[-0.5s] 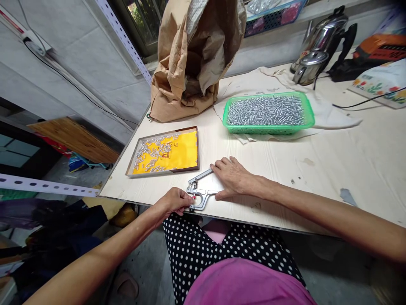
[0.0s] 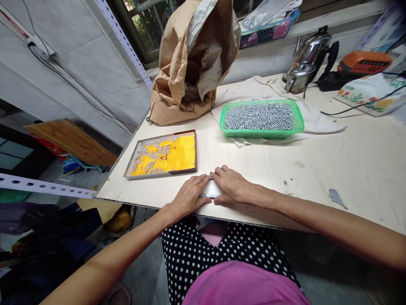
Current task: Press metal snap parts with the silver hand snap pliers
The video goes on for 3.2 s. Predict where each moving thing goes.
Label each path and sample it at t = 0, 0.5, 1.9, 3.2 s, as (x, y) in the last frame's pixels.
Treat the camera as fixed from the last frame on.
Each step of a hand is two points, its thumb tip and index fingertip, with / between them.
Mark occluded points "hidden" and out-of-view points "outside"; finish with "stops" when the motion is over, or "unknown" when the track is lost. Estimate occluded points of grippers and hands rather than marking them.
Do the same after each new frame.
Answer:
silver hand snap pliers: (211, 189) (212, 188) (199, 197) (199, 194)
left hand: (209, 199)/(211, 180) (213, 192)/(211, 191) (170, 177)/(175, 174) (191, 198)/(190, 200)
right hand: (216, 200)/(213, 180) (217, 190)/(219, 190) (196, 157)/(194, 160) (213, 197)/(210, 200)

